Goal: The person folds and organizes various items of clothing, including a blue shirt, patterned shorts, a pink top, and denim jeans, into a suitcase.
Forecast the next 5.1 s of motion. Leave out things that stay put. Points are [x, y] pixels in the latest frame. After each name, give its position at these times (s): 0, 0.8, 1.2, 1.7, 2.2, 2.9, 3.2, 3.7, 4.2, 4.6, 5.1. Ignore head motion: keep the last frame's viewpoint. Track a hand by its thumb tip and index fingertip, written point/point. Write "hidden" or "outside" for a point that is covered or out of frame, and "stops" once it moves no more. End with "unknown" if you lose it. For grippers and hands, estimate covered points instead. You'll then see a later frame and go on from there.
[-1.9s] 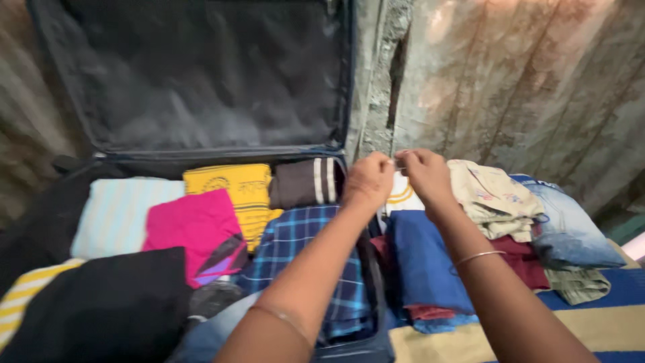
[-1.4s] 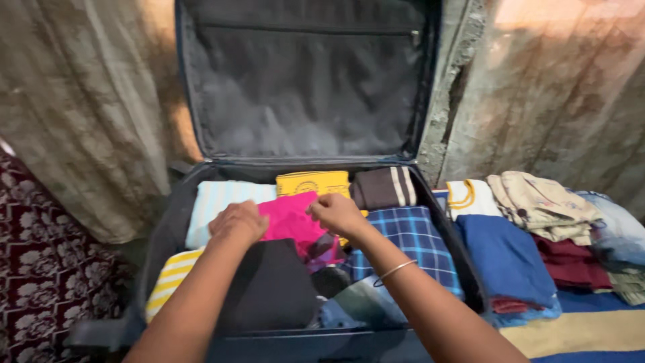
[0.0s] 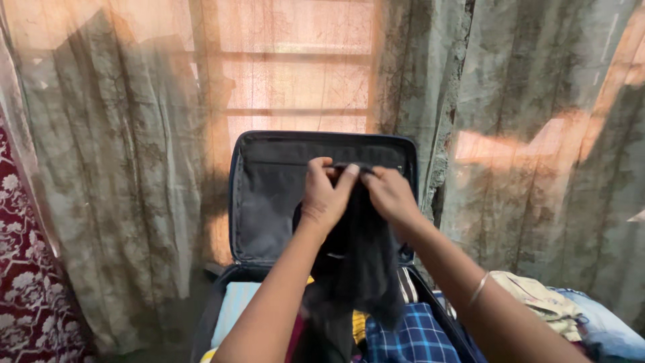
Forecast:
black garment: [363, 252] [441, 239] [405, 271] [412, 264] [384, 293] [380, 237] [391, 277] [384, 284] [358, 275] [379, 285] [366, 261]
left hand: [357, 167]/[328, 156] [355, 230]/[345, 221] [390, 193]/[375, 178] [359, 182]/[364, 188] [355, 178]/[351, 183] [273, 176]/[282, 182] [315, 196]/[306, 210] [342, 182]/[362, 192] [304, 182]/[309, 182] [351, 179]/[350, 182] [333, 185]/[306, 170]
right hand: [368, 174]/[363, 181] [481, 150]/[470, 165] [417, 202]/[403, 187] [413, 195]/[417, 182] [366, 238]/[364, 230] [449, 137]/[435, 145] [426, 162]/[432, 175] [352, 205]/[342, 191] [377, 223]/[356, 210] [374, 222]/[387, 221] [391, 181]/[372, 175]

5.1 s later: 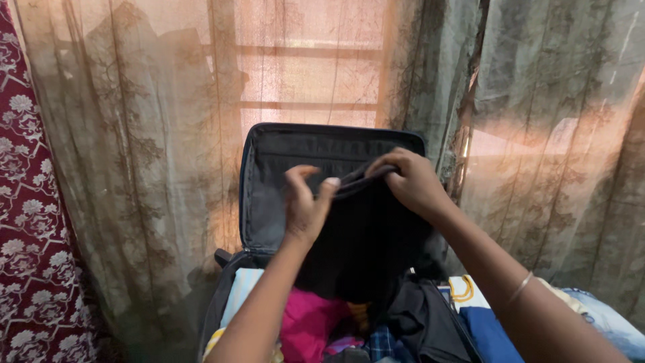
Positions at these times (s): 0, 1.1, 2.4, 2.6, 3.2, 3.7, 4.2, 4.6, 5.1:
black garment: [363, 252] [350, 262] [341, 256] [344, 249] [350, 228] [346, 306] [342, 278] [398, 264] [438, 232]
left hand: [336, 179]/[310, 164] [331, 175]/[333, 180] [328, 173]/[331, 164] [284, 167]/[285, 155] [272, 185]/[273, 175] [328, 238]/[335, 226] [286, 241]/[276, 238] [392, 185]/[385, 176] [380, 181]/[391, 184]
right hand: [394, 176]/[374, 171] [361, 202]/[360, 197] [367, 267]/[364, 240] [395, 233]/[385, 217] [449, 194]/[438, 179] [350, 275]/[346, 243] [343, 226]/[344, 219] [402, 224]/[396, 215] [447, 164]/[445, 169]

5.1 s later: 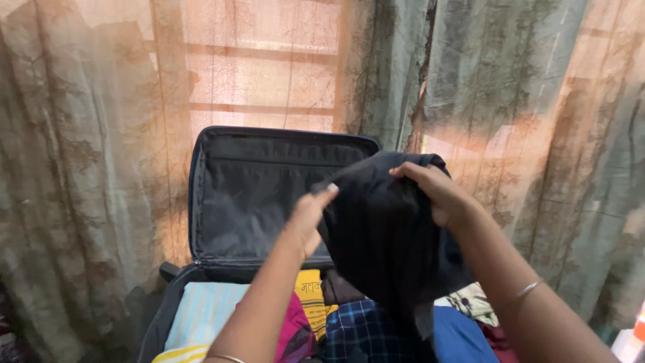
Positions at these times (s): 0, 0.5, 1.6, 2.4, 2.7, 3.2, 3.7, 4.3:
black garment: [388, 237] [356, 218] [340, 241] [349, 229] [346, 240] [333, 249] [321, 246] [308, 245]
left hand: [333, 189]/[344, 192] [300, 124]/[295, 122] [274, 148]/[266, 130] [281, 140]/[267, 133] [272, 137]/[255, 132] [255, 140]/[250, 142] [293, 140]/[289, 144] [276, 135]/[276, 141]
right hand: [394, 171]/[392, 176] [410, 121]/[410, 128] [391, 155]/[386, 145] [415, 140]/[423, 131] [412, 145]/[418, 143] [349, 157]/[334, 146] [317, 166]/[320, 147] [323, 162]/[317, 158]

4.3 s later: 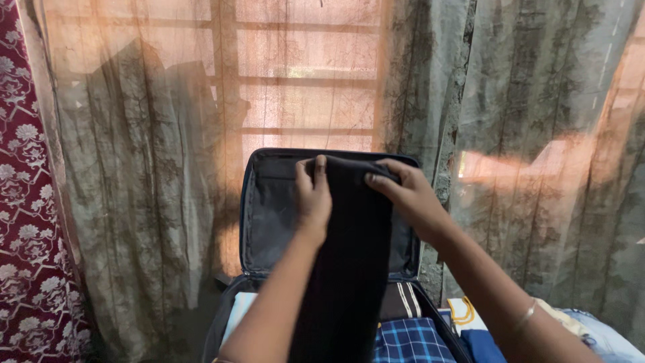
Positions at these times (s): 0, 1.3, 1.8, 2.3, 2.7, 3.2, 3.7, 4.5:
black garment: [351, 257] [359, 274] [368, 261] [369, 257] [376, 240] [380, 239] [372, 250] [361, 233]
left hand: [323, 153]/[322, 158] [348, 217]/[361, 227] [364, 216]/[361, 202] [358, 229]/[356, 218] [360, 202]/[349, 191] [357, 206]/[319, 196] [350, 226]/[337, 213] [338, 205]/[342, 198]
right hand: [368, 178]/[361, 175] [392, 198]/[388, 218] [389, 211]/[384, 202] [390, 229]/[389, 210] [402, 195]/[403, 186] [382, 203]/[403, 174] [382, 215]/[355, 189] [366, 196]/[388, 169]

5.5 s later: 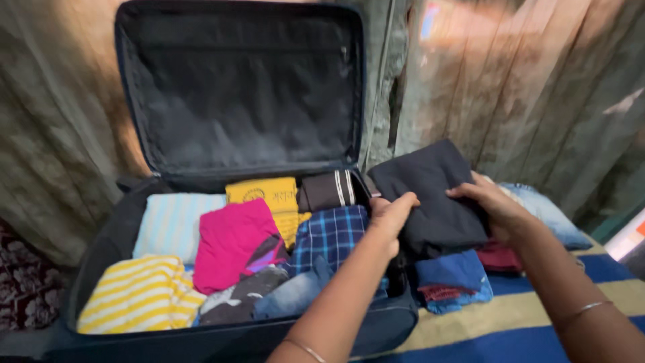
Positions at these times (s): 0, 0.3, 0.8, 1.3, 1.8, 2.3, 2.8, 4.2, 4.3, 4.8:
black garment: [431, 200] [476, 236] [504, 272] [517, 288] [513, 284] [513, 284] [513, 284] hidden hidden hidden
pink long-sleeved top: [238, 245] [238, 245] [238, 245] [238, 245] [238, 245] [238, 245] [232, 247] [183, 207] [194, 207] [230, 223]
left hand: [418, 197]/[395, 195] [466, 226]/[423, 230] [492, 263]/[473, 239] [493, 280]/[486, 239] [471, 259]/[467, 251] [361, 179]/[360, 174] [219, 250]/[204, 239] [187, 146]/[194, 164] [186, 134]/[192, 153] [237, 102]/[255, 104]
right hand: [451, 191]/[444, 176] [492, 209]/[486, 217] [510, 253]/[508, 250] [494, 251]/[496, 229] [478, 235]/[485, 222] [378, 170]/[371, 172] [264, 232]/[273, 219] [242, 75]/[250, 77] [268, 65]/[281, 68] [267, 144]/[277, 136]

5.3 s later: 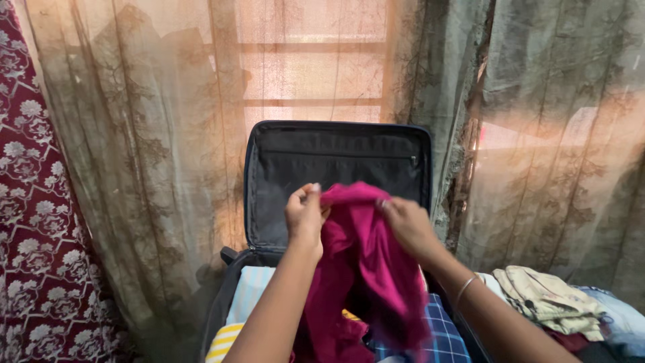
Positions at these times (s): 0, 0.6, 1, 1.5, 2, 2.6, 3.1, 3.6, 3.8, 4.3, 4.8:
pink long-sleeved top: [363, 267] [366, 268] [408, 265] [369, 252] [380, 206] [373, 246] [359, 269] [368, 288] [366, 279] [339, 252] [348, 230]
left hand: [318, 184]/[314, 184] [352, 195]/[354, 209] [380, 206]/[358, 215] [362, 171]/[357, 170] [333, 151]/[329, 147] [276, 176]/[279, 184] [290, 192]/[282, 204] [351, 182]/[363, 201] [333, 180]/[344, 194] [294, 149]/[302, 155] [284, 138]/[295, 137]
right hand: [383, 203]/[379, 209] [386, 226]/[384, 223] [413, 178]/[403, 184] [385, 236]/[398, 215] [439, 116]/[434, 113] [423, 187]/[415, 189] [417, 170]/[427, 183] [361, 215]/[351, 197] [370, 228]/[359, 200] [374, 251]/[355, 238] [375, 252]/[380, 252]

